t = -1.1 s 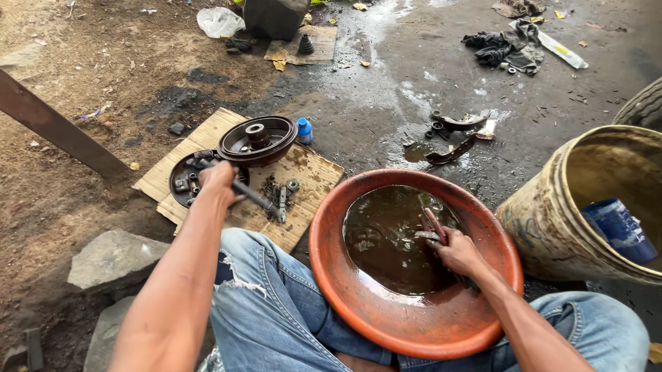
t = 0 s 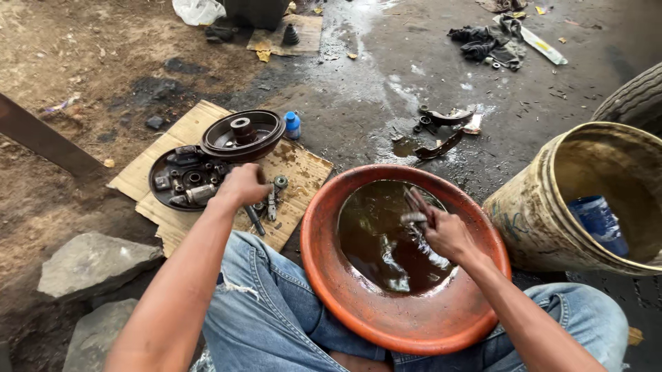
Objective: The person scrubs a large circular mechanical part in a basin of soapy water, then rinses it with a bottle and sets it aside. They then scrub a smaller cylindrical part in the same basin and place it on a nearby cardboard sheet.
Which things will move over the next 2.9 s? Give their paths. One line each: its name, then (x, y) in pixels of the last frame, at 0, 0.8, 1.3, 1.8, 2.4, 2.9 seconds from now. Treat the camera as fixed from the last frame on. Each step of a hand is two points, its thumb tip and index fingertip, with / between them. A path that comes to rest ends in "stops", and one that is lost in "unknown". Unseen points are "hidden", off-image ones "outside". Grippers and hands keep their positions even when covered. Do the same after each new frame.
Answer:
red-handled pliers: (420, 209) (333, 176) (294, 175) (259, 173) stops
left hand: (270, 189)/(260, 181) (288, 162)/(279, 164) (264, 150)/(258, 152) (317, 179)/(312, 176) (381, 259)/(381, 226) (382, 255)/(382, 247)
right hand: (424, 222)/(423, 216) (318, 167)/(320, 176) (257, 164)/(248, 170) (395, 225)/(400, 203) (412, 237)/(395, 216) (446, 219)/(442, 215)

